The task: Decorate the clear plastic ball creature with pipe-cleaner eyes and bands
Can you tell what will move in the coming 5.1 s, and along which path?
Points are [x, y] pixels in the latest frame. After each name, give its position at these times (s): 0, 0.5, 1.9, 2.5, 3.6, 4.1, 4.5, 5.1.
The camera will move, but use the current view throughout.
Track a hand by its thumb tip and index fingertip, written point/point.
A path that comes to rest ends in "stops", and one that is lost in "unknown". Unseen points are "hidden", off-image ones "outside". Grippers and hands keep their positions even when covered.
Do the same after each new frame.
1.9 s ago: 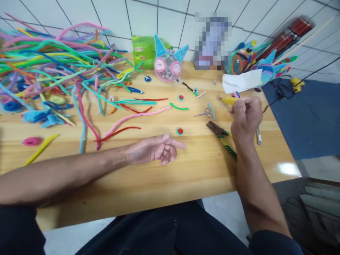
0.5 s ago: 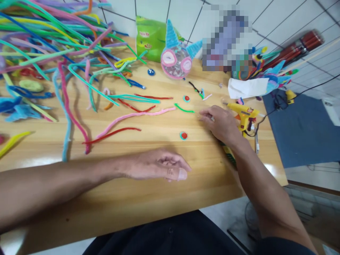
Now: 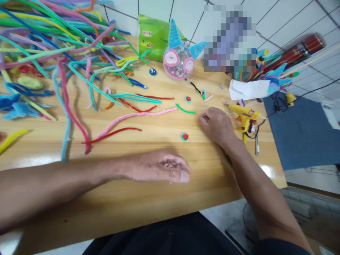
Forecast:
left hand: [192, 182]/[191, 177] [190, 181]/[191, 178] [192, 185]/[189, 179] [191, 187]/[188, 182] [192, 187]/[188, 181] [193, 190]/[188, 184] [191, 185]/[190, 182] [192, 186]/[190, 183]
right hand: [203, 118]/[200, 121] [200, 113]/[200, 117] [201, 114]/[200, 117] [202, 111]/[200, 113] [203, 113]/[200, 115] [203, 114]/[202, 116] [201, 113]/[200, 116] [198, 115]/[197, 118]

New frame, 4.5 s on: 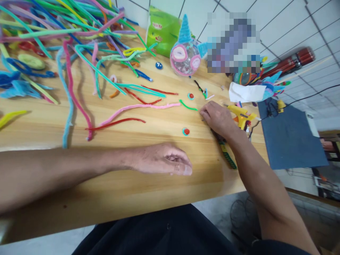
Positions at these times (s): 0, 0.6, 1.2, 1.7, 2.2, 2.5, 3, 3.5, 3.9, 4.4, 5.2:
right hand: [202, 111]/[200, 114] [199, 113]/[198, 116] [198, 113]/[197, 115] [209, 110]/[210, 109] [218, 111]/[215, 111] [209, 120]/[207, 118] [212, 121]/[210, 123] [207, 121]/[206, 122] [208, 121]/[206, 124] [223, 114]/[228, 113] [222, 128]/[221, 130]

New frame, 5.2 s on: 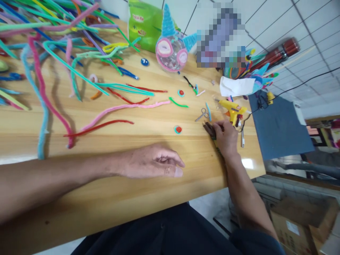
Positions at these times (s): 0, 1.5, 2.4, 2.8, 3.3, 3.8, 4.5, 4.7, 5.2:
red and teal pipe-cleaner eye: [178, 130] [178, 130] [178, 130] [178, 130] [178, 130] [174, 126] stops
left hand: [184, 175]/[183, 171] [183, 175]/[183, 171] [183, 176]/[182, 170] [183, 174]/[183, 169] [181, 134]/[183, 125] [176, 128]/[174, 128] [175, 129]/[173, 128] [176, 131]/[176, 123] [175, 129]/[174, 124]
right hand: [214, 124]/[213, 126] [207, 124]/[204, 126] [223, 94]/[224, 103] [223, 98]/[219, 96] [217, 103]/[215, 101] [239, 99]/[233, 94] [201, 119]/[198, 120] [192, 122]/[191, 123] [183, 128]/[181, 126]

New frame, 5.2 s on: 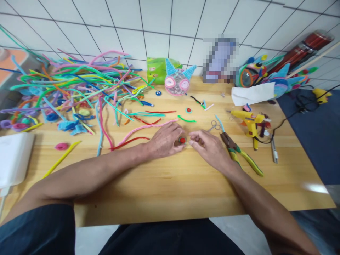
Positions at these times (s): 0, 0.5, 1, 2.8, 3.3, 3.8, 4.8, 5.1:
clear plastic ball creature with blue ears: [177, 83] [177, 83] [177, 83] hidden [178, 80] [183, 112] stops
yellow hot glue gun: [249, 118] [249, 118] [249, 118] [249, 117] [250, 117] [253, 118] [225, 128] [223, 130]
right hand: [192, 141]/[190, 140] [193, 141]/[191, 139] [192, 141]/[190, 139] [241, 127]/[254, 130] unknown

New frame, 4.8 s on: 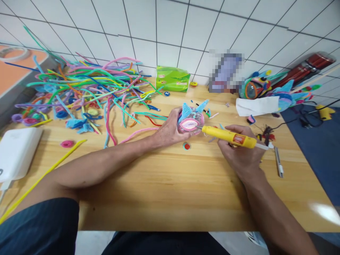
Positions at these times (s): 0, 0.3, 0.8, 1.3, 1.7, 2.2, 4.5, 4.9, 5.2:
yellow hot glue gun: [231, 137] [230, 139] [228, 138] [227, 138] [227, 137] [227, 137] hidden [251, 123] [251, 123]
left hand: [196, 135]/[189, 112] [195, 134]/[189, 111] [195, 134]/[188, 110] [195, 135]/[189, 111] [196, 134]/[189, 112] [196, 134]/[190, 112] [189, 132]/[185, 111] stops

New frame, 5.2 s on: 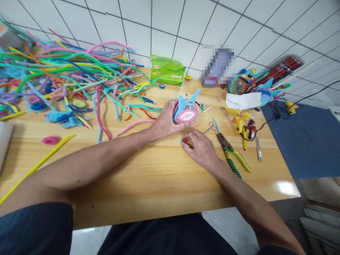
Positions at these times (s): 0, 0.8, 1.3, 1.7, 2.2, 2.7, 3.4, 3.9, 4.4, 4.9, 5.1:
red and teal pipe-cleaner eye: [184, 140] [194, 116] [192, 117] stops
right hand: [185, 142]/[184, 141] [192, 119]/[193, 115] [190, 119]/[192, 115] [192, 120]/[192, 114] [191, 119]/[191, 114] stops

